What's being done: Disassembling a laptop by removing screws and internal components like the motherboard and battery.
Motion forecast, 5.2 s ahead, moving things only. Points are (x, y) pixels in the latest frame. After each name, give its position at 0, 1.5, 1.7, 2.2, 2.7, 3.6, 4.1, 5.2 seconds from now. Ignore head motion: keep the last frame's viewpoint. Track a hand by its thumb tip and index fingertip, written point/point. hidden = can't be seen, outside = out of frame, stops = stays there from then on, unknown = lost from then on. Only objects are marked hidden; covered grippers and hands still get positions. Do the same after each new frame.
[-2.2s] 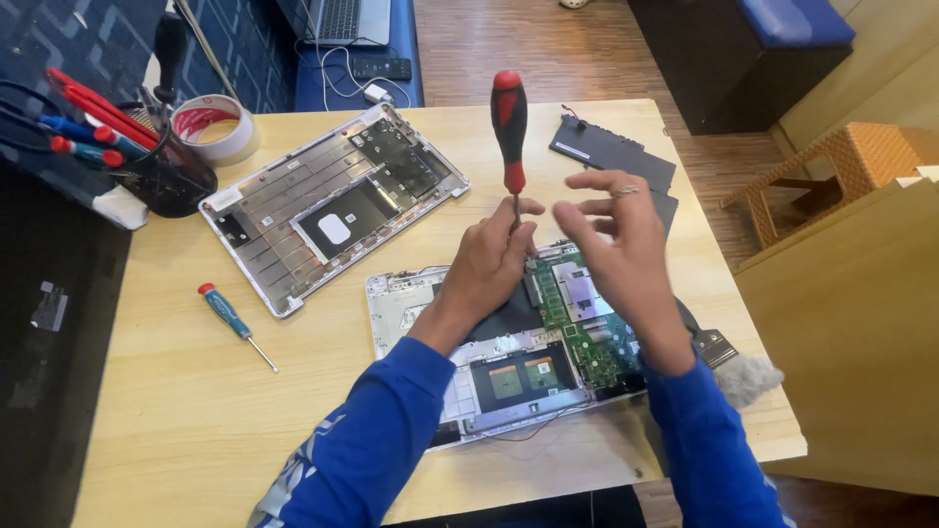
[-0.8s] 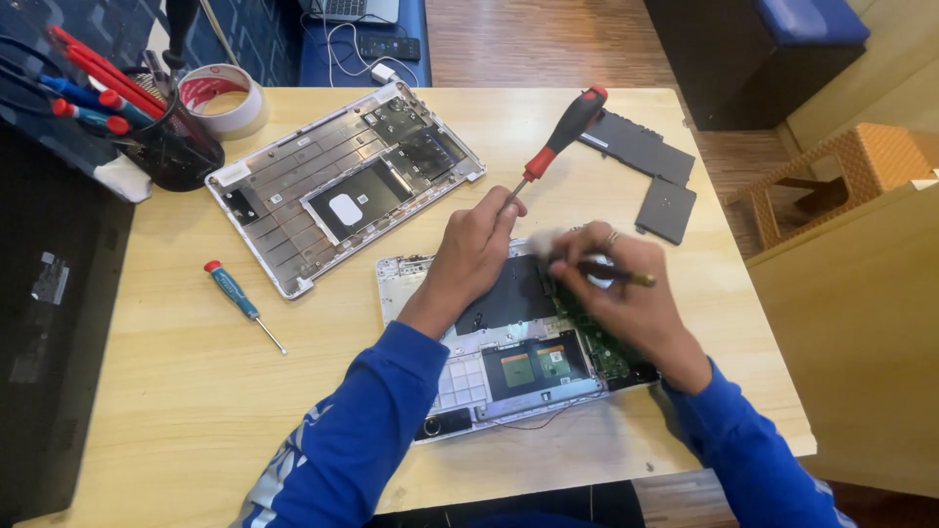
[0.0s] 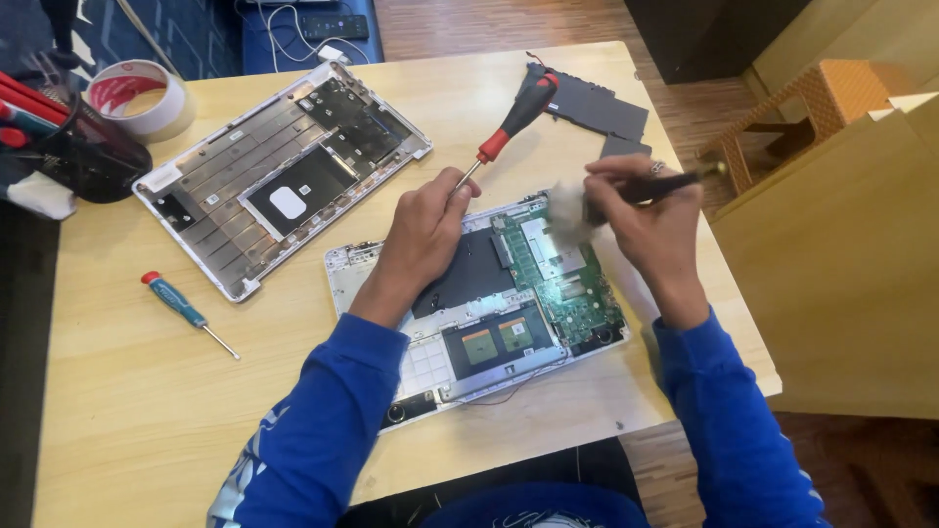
large red and black screwdriver: (499, 141) (514, 146) (521, 153) (551, 190) (544, 204) (508, 188) (501, 186) (501, 186)
black-handled brush with grey fluffy tip: (624, 195) (647, 328) stops
black L-shaped laptop battery: (605, 114) (605, 114) (605, 114) (605, 114) (605, 114) (603, 128) (621, 90) (443, 194)
open white laptop with green motherboard: (478, 304) (478, 304) (472, 280) (479, 301) stops
left hand: (464, 187)/(478, 194) (481, 190)/(469, 214) (486, 192)/(470, 213) (499, 220)/(487, 224) (494, 226)/(483, 222) (480, 217)/(469, 205) (457, 200)/(453, 199) (393, 118)/(371, 96)
right hand: (573, 186)/(585, 170) (571, 285)/(591, 208) (565, 263)/(582, 206) (576, 271)/(596, 194) (619, 191)/(623, 166) (617, 165)/(658, 135) (649, 133)/(686, 119) (560, 217)/(555, 167)

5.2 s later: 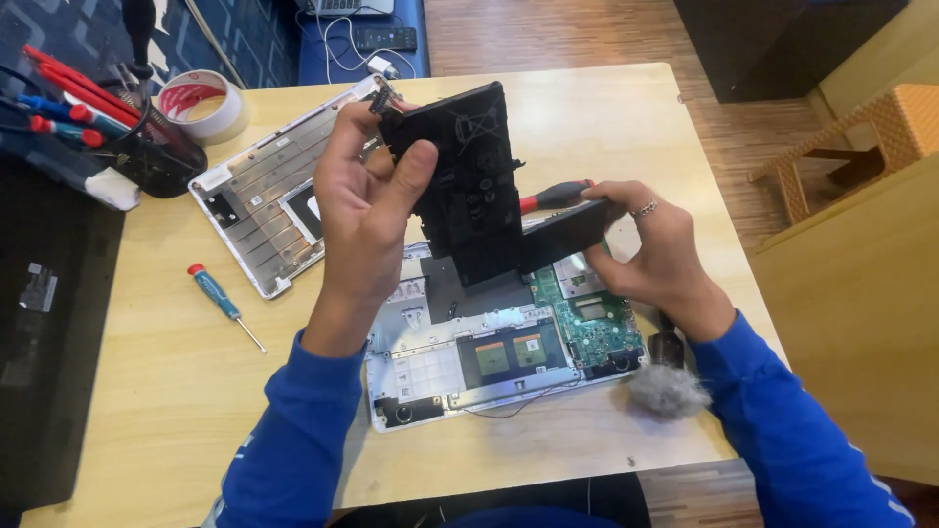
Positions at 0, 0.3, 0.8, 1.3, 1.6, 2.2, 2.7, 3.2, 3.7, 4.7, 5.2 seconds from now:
black L-shaped laptop battery: (477, 213) (503, 235) (555, 307) (444, 295) (440, 312) (428, 321) (425, 325) (419, 341) (416, 346) (431, 354) (427, 351)
left hand: (429, 146)/(411, 123) (444, 189)/(503, 166) (594, 415)/(674, 391) (584, 351)/(566, 250) (574, 351)/(561, 281) (569, 361)/(557, 292) (561, 332)/(562, 290) (549, 308)/(551, 284) (547, 317)/(534, 306) (573, 345)/(545, 336) (555, 326)/(526, 317)
right hand: (592, 243)/(590, 193) (616, 240)/(614, 204) (592, 242)/(592, 207) (590, 224)/(598, 197) (586, 229)/(592, 215) (572, 276)/(576, 252) (567, 276)/(572, 257) (562, 271)/(566, 260) (567, 263)/(566, 254) stops

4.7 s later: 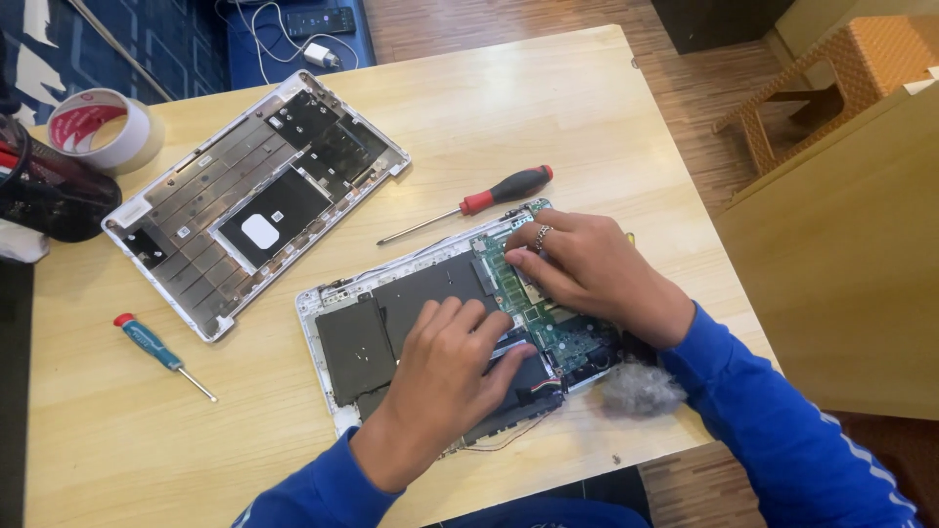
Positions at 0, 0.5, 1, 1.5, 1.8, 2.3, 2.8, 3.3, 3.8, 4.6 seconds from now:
black L-shaped laptop battery: (384, 374) (380, 371) (411, 383) (404, 376) (402, 377) (403, 372) (400, 371) (389, 398) (404, 390) (393, 375)
left hand: (530, 347)/(500, 341) (511, 328)/(478, 323) (489, 445)/(464, 357) (483, 433)/(474, 342) (477, 433)/(477, 352) (481, 429)/(474, 359) (475, 438)/(477, 363) (374, 282)/(342, 278) (427, 288)/(386, 265) (520, 380)/(546, 366)
right hand: (512, 255)/(514, 253) (511, 254)/(514, 249) (502, 247)/(511, 245) (504, 246)/(512, 244) (506, 247)/(512, 244) (506, 245)/(513, 242) (507, 245)/(514, 242) (503, 247)/(511, 243) (512, 248)/(512, 240) (563, 347)/(515, 287)

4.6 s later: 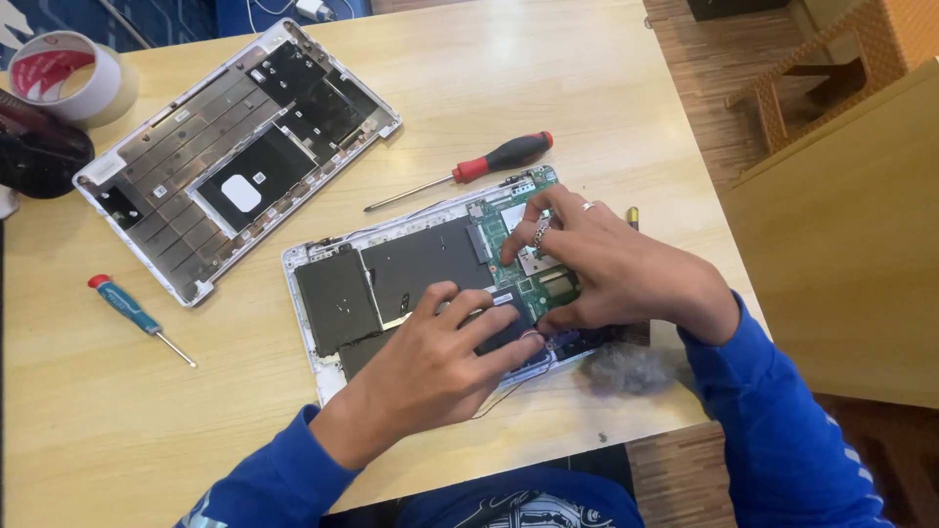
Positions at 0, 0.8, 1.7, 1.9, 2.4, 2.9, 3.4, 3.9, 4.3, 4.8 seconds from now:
left hand: (507, 358)/(533, 345) (511, 358)/(534, 335) (521, 363)/(529, 331) (522, 365)/(530, 332) (522, 355)/(520, 342) (499, 341)/(505, 313) (498, 340)/(507, 310) (414, 286)/(412, 279) (322, 221)/(320, 225) (289, 223)/(288, 219)
right hand: (554, 325)/(506, 262) (551, 325)/(512, 263) (555, 314)/(521, 264) (558, 313)/(522, 265) (552, 324)/(504, 263) (541, 315)/(526, 232) (609, 229)/(612, 196) (582, 221)/(596, 192) (579, 222)/(590, 195) (569, 182)/(512, 134)

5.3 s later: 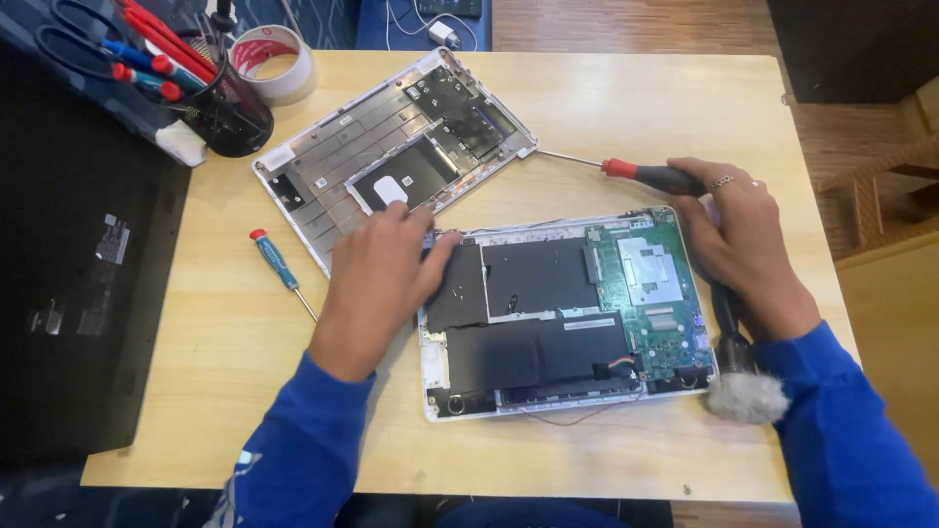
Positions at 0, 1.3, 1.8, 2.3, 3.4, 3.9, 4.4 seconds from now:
large red and black screwdriver: (627, 170) (713, 133) (726, 142) (733, 140) (794, 208) (781, 226) (806, 223)
black L-shaped laptop battery: (494, 348) (547, 351) (314, 278) (479, 387) (517, 363) stops
open white laptop with green motherboard: (562, 312) (612, 288) (404, 195) (549, 343) (547, 322) stops
left hand: (456, 235)/(422, 238) (516, 159)/(525, 182) (139, 66)/(189, 63) (412, 249)/(423, 254) (590, 236)/(609, 235) (681, 262)/(706, 247) (692, 276)/(714, 256)
right hand: (682, 200)/(673, 162) (779, 164)/(769, 148) (784, 164)/(767, 152) (827, 150)/(807, 149) outside/(876, 157) outside/(868, 182) (836, 189)/(865, 145)

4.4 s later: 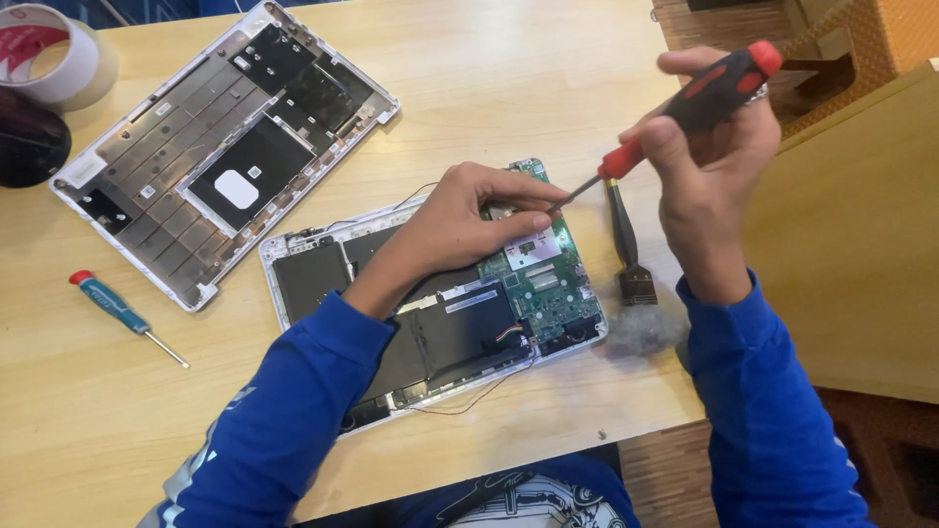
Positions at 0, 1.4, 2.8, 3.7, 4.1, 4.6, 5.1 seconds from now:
large red and black screwdriver: (637, 150) (656, 169) (619, 177) (629, 175) (630, 178) (619, 178) (620, 175)
left hand: (552, 223)/(569, 198) (544, 229)/(576, 226) (596, 220)/(615, 209) (590, 228)/(600, 227) (592, 230)/(603, 212) (590, 232)/(589, 221) (602, 236)/(581, 217)
right hand: (646, 113)/(667, 64) (643, 141)/(676, 83) (608, 196)/(602, 147) (621, 204)/(599, 174) (630, 202)/(608, 150) (627, 209)/(598, 136) (609, 200)/(589, 173)

